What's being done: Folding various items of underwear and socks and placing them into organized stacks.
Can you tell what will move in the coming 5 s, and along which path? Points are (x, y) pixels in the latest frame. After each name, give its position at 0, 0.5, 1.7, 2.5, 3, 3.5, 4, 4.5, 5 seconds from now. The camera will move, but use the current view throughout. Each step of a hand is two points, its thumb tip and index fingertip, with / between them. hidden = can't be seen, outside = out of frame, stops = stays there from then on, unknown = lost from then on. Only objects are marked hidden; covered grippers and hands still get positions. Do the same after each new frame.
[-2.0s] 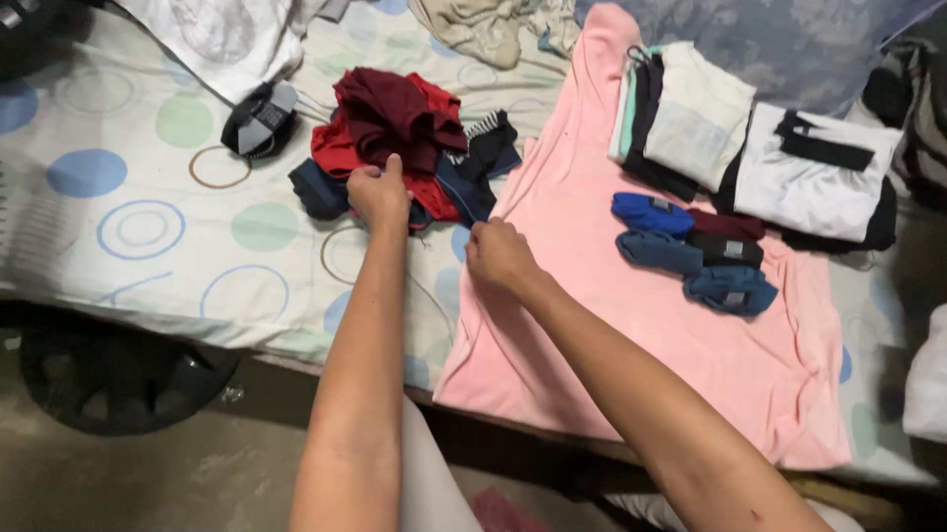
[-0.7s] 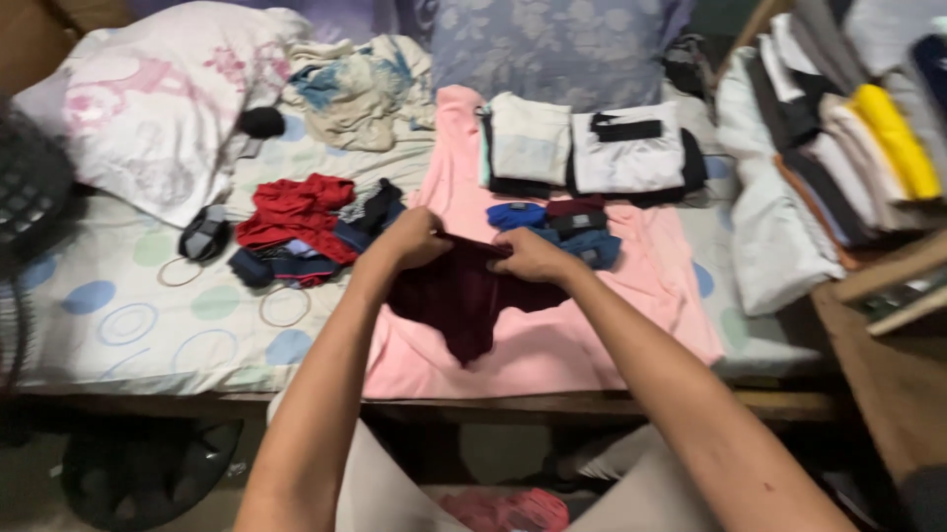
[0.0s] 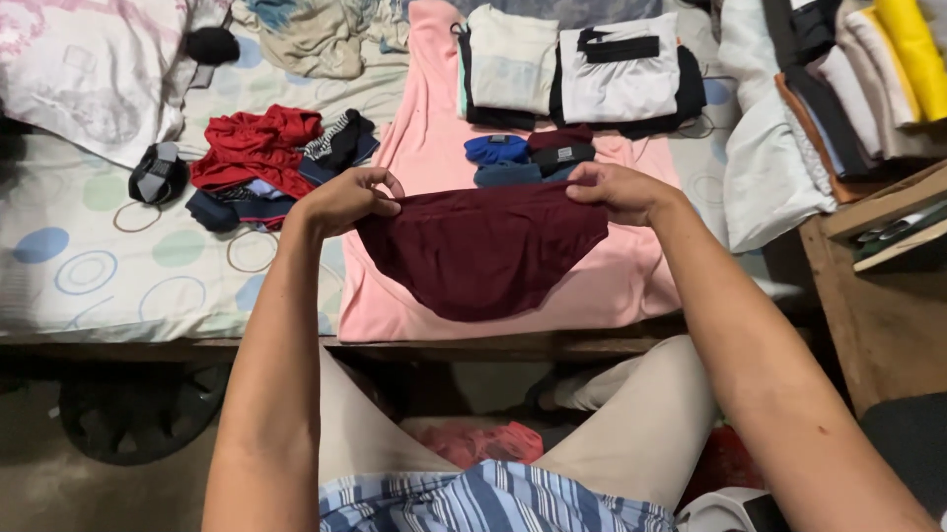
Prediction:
maroon briefs: (482, 248) (481, 242) (475, 267) (468, 269) (478, 270) (472, 265) (472, 270) (465, 269) (450, 262)
left hand: (397, 211)/(401, 203) (397, 226)/(410, 221) (407, 224)/(401, 187) (416, 240)/(395, 220) (393, 245)/(395, 227) (392, 235)/(387, 235) (440, 246)/(423, 222) (402, 252)/(394, 237) (423, 230)/(410, 207)
right hand: (568, 191)/(569, 187) (569, 204)/(565, 203) (544, 208)/(542, 195) (525, 239)/(542, 216) (550, 243)/(545, 230) (537, 220)/(552, 221) (498, 240)/(508, 217) (515, 233)/(530, 218) (459, 252)/(464, 230)

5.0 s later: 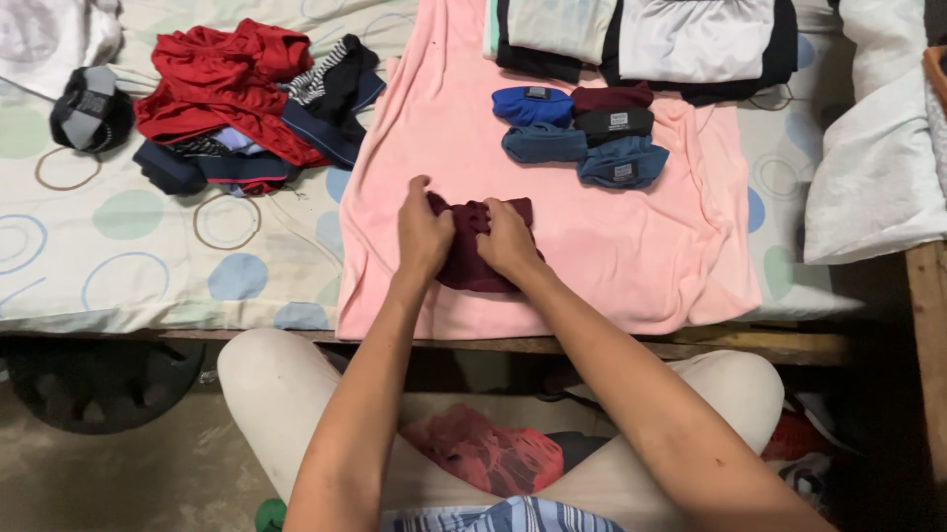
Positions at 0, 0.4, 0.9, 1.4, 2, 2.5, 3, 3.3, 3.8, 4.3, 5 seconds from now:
maroon briefs: (472, 247) (498, 251) (491, 255) (502, 208) (491, 239) (490, 241) (493, 244) (488, 241) (493, 246) stops
left hand: (443, 211)/(426, 180) (492, 230)/(498, 214) (475, 254)/(497, 223) (503, 237)/(502, 209) (480, 250)/(470, 238) (484, 234)/(480, 224) (484, 249)/(490, 245) (483, 244)/(485, 235) (486, 254)/(481, 248) (491, 256)/(489, 244) (477, 246)/(479, 235)
right hand: (482, 233)/(489, 205) (503, 225)/(498, 213) (530, 264)/(497, 234) (518, 200)/(520, 192) (513, 249)/(505, 234) (498, 244)/(501, 240) (503, 227)/(504, 219) (496, 244)/(499, 240) stops

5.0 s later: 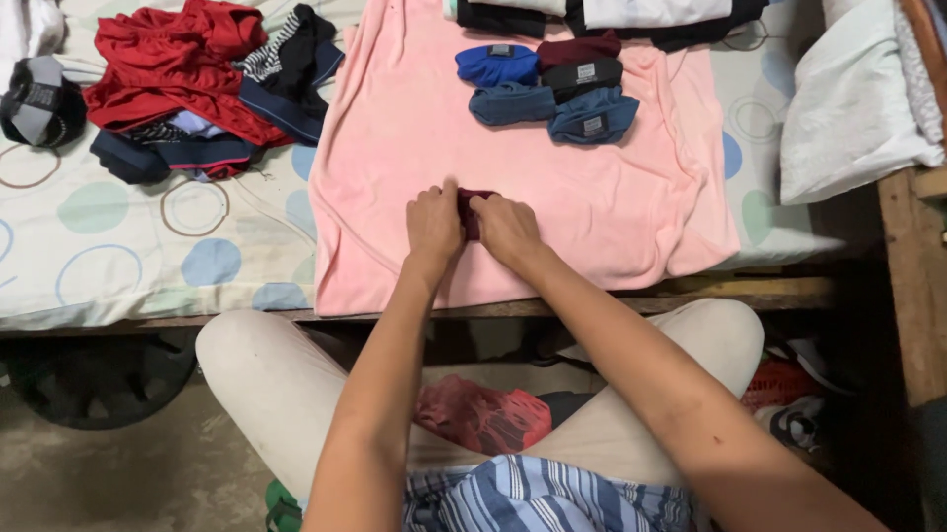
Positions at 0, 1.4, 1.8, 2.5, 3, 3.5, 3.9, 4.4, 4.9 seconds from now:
maroon briefs: (471, 214) (445, 218) (448, 215) (459, 223) (452, 220) (452, 218) (464, 210) (458, 185) (452, 193)
left hand: (454, 210)/(456, 199) (426, 213)/(426, 205) (432, 218)/(429, 208) (432, 233)/(440, 216) (425, 225)/(428, 217) (426, 230)/(425, 230) (445, 233)/(448, 227) (473, 215)/(456, 212) (437, 214)/(435, 192)
right hand: (477, 212)/(475, 208) (463, 268)/(440, 214) (465, 261)/(442, 220) (475, 218)/(467, 201) (474, 231)/(483, 215) (481, 239)/(486, 219) (490, 207)/(496, 193) (470, 190)/(488, 176) (470, 202)/(468, 169)

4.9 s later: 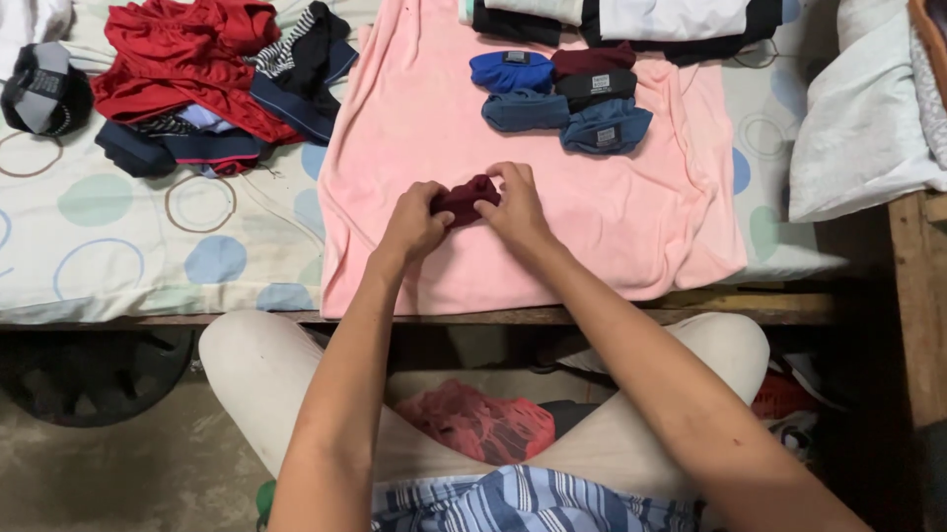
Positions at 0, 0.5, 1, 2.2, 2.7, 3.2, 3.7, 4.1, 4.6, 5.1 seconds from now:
maroon briefs: (466, 201) (466, 208) (459, 198) (539, 94) (577, 77) stops
black briefs with navy waistband and stripes: (303, 69) (303, 69) (303, 69) (303, 69) (303, 69) (301, 72) (311, 113) (480, 202) (548, 209) (559, 214)
left hand: (447, 219)/(446, 198) (440, 211)/(445, 198) (442, 201)/(429, 178) (515, 108)/(503, 105) (334, 147)/(325, 133) (324, 153)/(320, 149) (328, 129)/(317, 101) (438, 137)/(437, 139) (420, 191)/(416, 192) (406, 174)/(388, 165)
right hand: (481, 209)/(481, 176) (495, 209)/(481, 197) (481, 202)/(474, 186) (562, 104)/(566, 74) (402, 135)/(405, 133) (361, 164)/(358, 149) (351, 88)/(353, 89) (555, 86)/(553, 83) (627, 143)/(641, 154) (668, 173)/(689, 171)

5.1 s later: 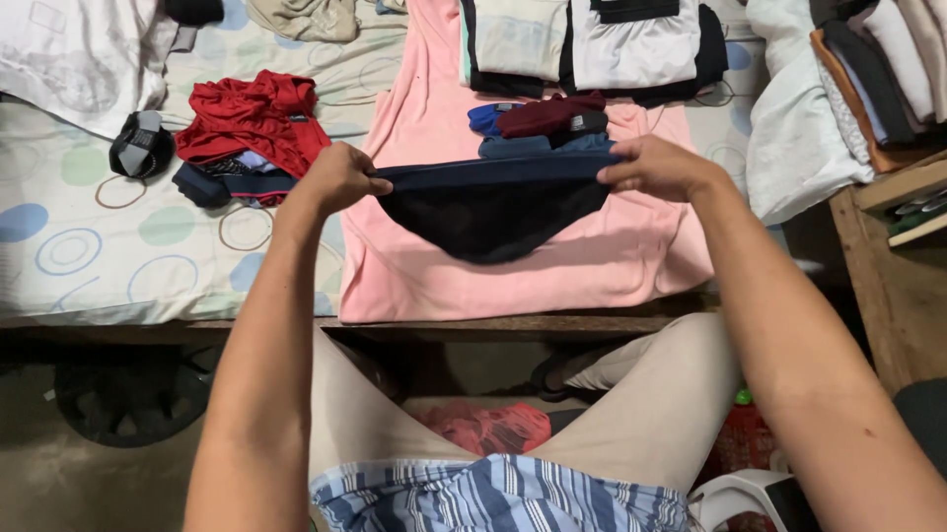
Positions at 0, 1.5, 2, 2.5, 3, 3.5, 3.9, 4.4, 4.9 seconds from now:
black briefs with navy waistband and stripes: (493, 205) (467, 240) (475, 240) (473, 232) (467, 236) (467, 241) (469, 232) (469, 236) (458, 238)
left hand: (383, 190)/(370, 184) (414, 217)/(394, 194) (401, 223)/(401, 212) (393, 215)/(390, 217) (459, 225)/(441, 199) (422, 241)/(416, 236) (411, 226)/(394, 213) (434, 218)/(417, 193) (404, 221)/(395, 213)
right hand: (598, 183)/(617, 182) (524, 217)/(539, 192) (546, 213)/(548, 199) (546, 193)/(561, 192) (474, 227)/(477, 198) (520, 218)/(528, 215) (523, 208)/(546, 197) (510, 223)/(520, 196) (491, 202)/(507, 192)

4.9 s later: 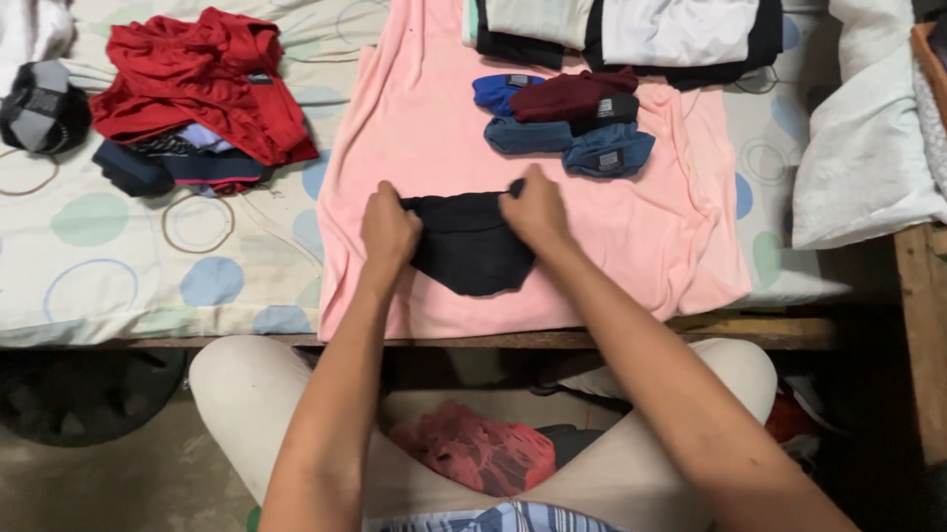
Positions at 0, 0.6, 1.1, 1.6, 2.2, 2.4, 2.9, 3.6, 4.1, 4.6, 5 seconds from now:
black briefs with navy waistband and stripes: (469, 242) (479, 247) (474, 237) (479, 199) (475, 223) (477, 222) (477, 229) (481, 225) stops
left hand: (401, 210)/(391, 200) (472, 209)/(464, 187) (470, 204)/(481, 191) (480, 216)/(478, 188) (465, 248)/(469, 216) (469, 235)/(463, 228) (463, 220)/(462, 216) (465, 236)/(464, 222) (475, 230)/(460, 220) (470, 219)/(473, 210) (464, 213)/(469, 206)
right hand: (505, 194)/(525, 181) (486, 217)/(477, 211) (504, 249)/(484, 233) (489, 196)/(489, 182) (504, 241)/(487, 218) (498, 224)/(498, 206) (491, 228)/(485, 222) (488, 252)/(475, 232) (496, 258)/(479, 229) (501, 267)/(483, 249) (501, 259)/(482, 231)

